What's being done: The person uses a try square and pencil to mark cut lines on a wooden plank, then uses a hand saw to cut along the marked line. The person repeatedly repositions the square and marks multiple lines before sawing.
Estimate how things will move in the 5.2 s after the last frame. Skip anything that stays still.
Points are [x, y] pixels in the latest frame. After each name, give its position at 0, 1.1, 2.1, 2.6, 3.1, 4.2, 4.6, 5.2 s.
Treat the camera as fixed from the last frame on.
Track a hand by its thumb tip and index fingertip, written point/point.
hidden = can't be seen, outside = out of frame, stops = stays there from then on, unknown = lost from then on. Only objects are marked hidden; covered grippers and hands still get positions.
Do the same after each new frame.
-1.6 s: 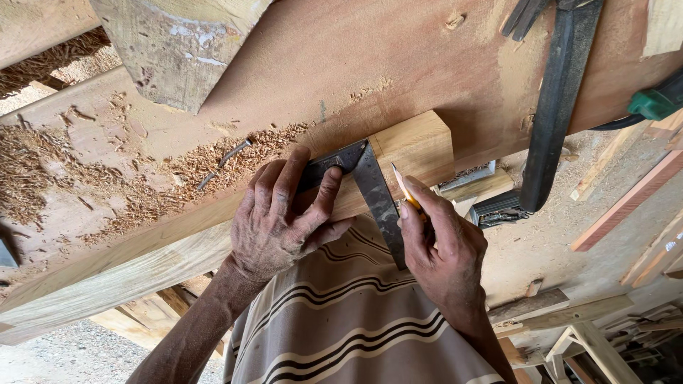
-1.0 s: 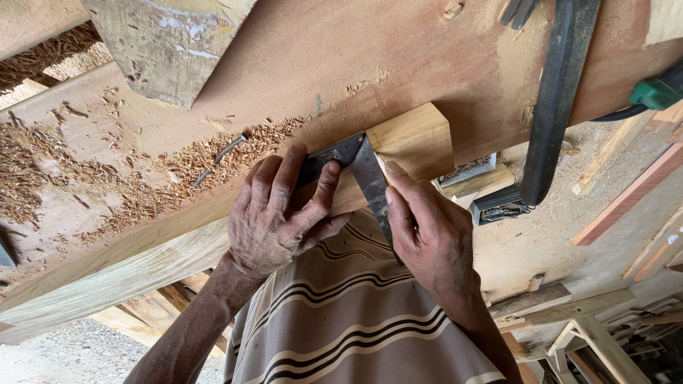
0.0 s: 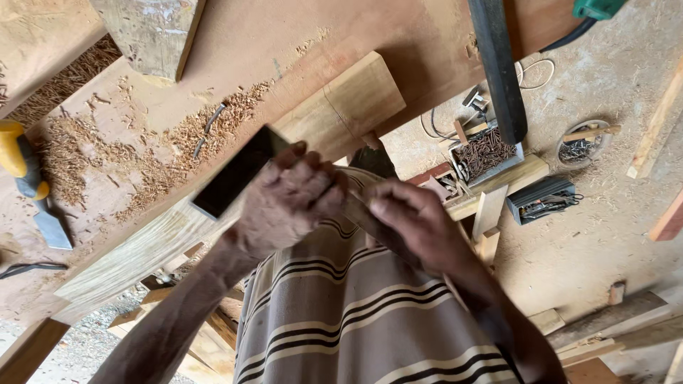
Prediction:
metal try square: [256, 162] [187, 144] [194, 139] [195, 135] [196, 137] [191, 140] [190, 140] [194, 158]
yellow pencil: hidden [445, 188] [434, 188] [436, 178] [434, 177] [406, 110] [393, 81] [387, 86]
left hand: [335, 179]/[347, 164] [284, 127]/[284, 96] [293, 119]/[287, 93] [292, 118]/[287, 94] [291, 116]/[274, 92] [295, 119]/[295, 92] [295, 120]/[297, 88] [298, 131]/[308, 112]
right hand: [384, 190]/[371, 195] [455, 188]/[437, 177] [443, 187]/[425, 178] [437, 187]/[439, 160] [436, 185]/[429, 167] [401, 82]/[392, 86] [397, 85]/[392, 87] [394, 111]/[379, 96]

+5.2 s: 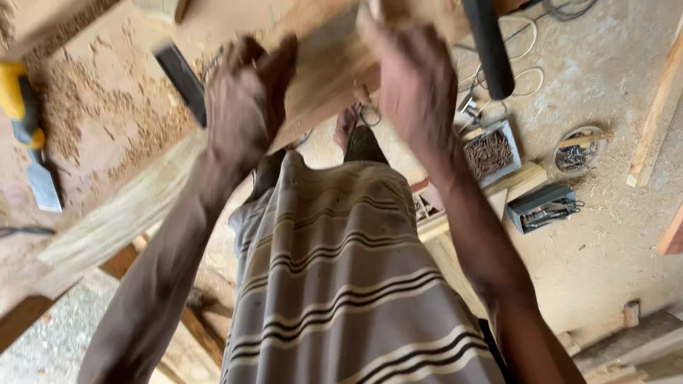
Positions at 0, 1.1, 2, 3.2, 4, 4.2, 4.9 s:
metal try square: [188, 85] [367, 41] [377, 45] [377, 64] [384, 72] stops
yellow pencil: [376, 11] hidden hidden hidden [431, 90] [427, 88] hidden
left hand: [291, 69]/[301, 46] [359, 87]/[357, 14] [361, 80]/[361, 8] [359, 107]/[350, 24] [357, 107]/[360, 44] [356, 108]/[361, 45] [359, 107]/[357, 42]
right hand: [383, 38]/[369, 23] [407, 94]/[405, 86] [444, 93]/[427, 69] [401, 118]/[391, 129] [427, 96]/[432, 81] [421, 95]/[426, 77] [421, 115]/[416, 103]

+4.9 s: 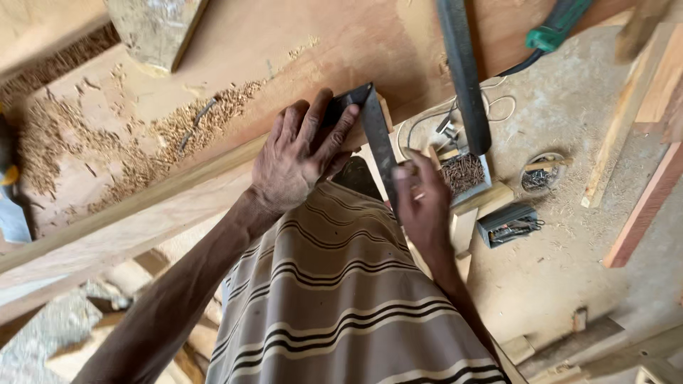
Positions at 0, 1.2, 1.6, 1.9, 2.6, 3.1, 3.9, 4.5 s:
metal try square: [376, 126] [433, 87] [358, 73] [359, 86] [350, 90] [359, 93] outside [122, 92]
yellow pencil: hidden hidden hidden hidden hidden [382, 80] [408, 109] [199, 129]
light wooden plank: [213, 192] [216, 153] [184, 169] [184, 169] [184, 169] [184, 169] [184, 169] [211, 165]
left hand: [350, 156]/[353, 105] [230, 186]/[186, 144] [343, 152]/[326, 78] [344, 132]/[351, 77] [340, 136]/[349, 79] [346, 130]/[350, 77] [161, 73]/[128, 55] [166, 217]/[131, 180]
right hand: [409, 168]/[403, 154] [436, 155]/[428, 146] [388, 135]/[385, 119] [392, 144]/[384, 131] [394, 152]/[390, 128] [394, 96]/[394, 68] [417, 108]/[421, 90] [204, 116]/[203, 119]

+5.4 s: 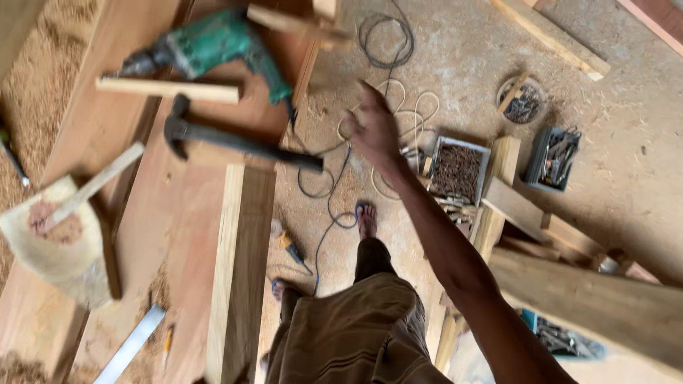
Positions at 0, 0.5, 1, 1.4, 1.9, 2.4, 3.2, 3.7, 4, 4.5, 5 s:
light wooden plank: [240, 283] [274, 245] [307, 209] [335, 178] [365, 144] [371, 111] [366, 43] outside outside [198, 8] [190, 28]
hand saw with wooden handle: [275, 20] [247, 12] outside outside outside outside outside outside outside outside outside
right hand: [345, 115]/[357, 84] [286, 45]/[282, 14] [437, 44]/[425, 8] [629, 110]/[625, 107] [584, 176]/[582, 181] [554, 61]/[552, 68] outside outside outside outside outside

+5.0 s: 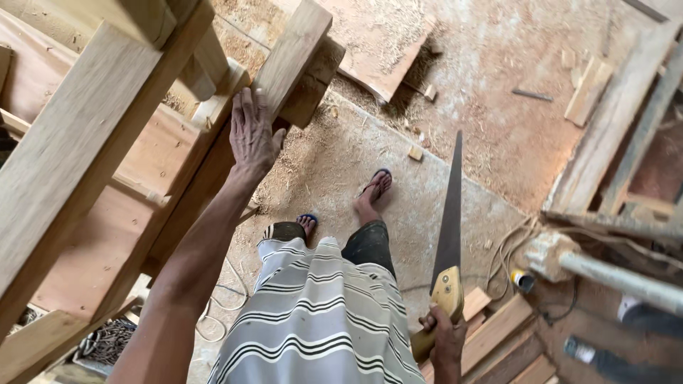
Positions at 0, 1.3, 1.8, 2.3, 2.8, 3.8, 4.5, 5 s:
light wooden plank: [229, 144] [247, 167] [268, 164] [248, 151] [241, 156] [248, 145] [244, 150] [286, 78]
hand saw with wooden handle: [449, 243] [353, 8] [397, 11] [393, 13] [401, 13] [375, 17] [366, 23] [372, 24]
left hand: [287, 133]/[256, 85] [327, 86]/[301, 66] [353, 93]/[337, 71] [319, 66]/[288, 33] [316, 73]/[288, 34] [329, 75]/[296, 25] [332, 72]/[302, 23] [322, 80]/[294, 33]
right hand: [434, 304]/[433, 308] [424, 32]/[408, 53] [475, 29]/[460, 61] [470, 26]/[454, 58] [477, 28]/[463, 61] [455, 30]/[438, 61] [443, 38]/[426, 57] [437, 38]/[416, 59]

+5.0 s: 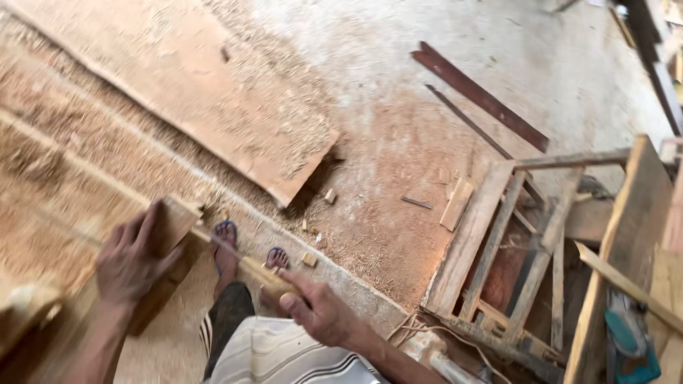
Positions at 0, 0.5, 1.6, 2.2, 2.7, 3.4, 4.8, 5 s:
light wooden plank: [133, 256] [136, 247] [70, 324] [67, 331] [66, 322] [84, 316] [87, 316] [90, 320]
hand saw with wooden handle: [229, 251] [221, 239] [224, 229] [265, 256] [218, 217] [268, 252] [159, 190] [266, 256]
left hand: [184, 251]/[153, 203] [182, 248]/[154, 199] [200, 244]/[163, 194] [201, 245]/[168, 200] [204, 241]/[168, 200] [185, 241]/[156, 209] [201, 245]/[158, 212] [202, 244]/[160, 210]
right hand: [287, 298]/[280, 273] [287, 294]/[280, 268] [290, 282]/[290, 273] [353, 324]/[351, 302] [299, 274]/[300, 275] [348, 305]/[343, 291] [234, 238]/[245, 240] [347, 306]/[342, 286]

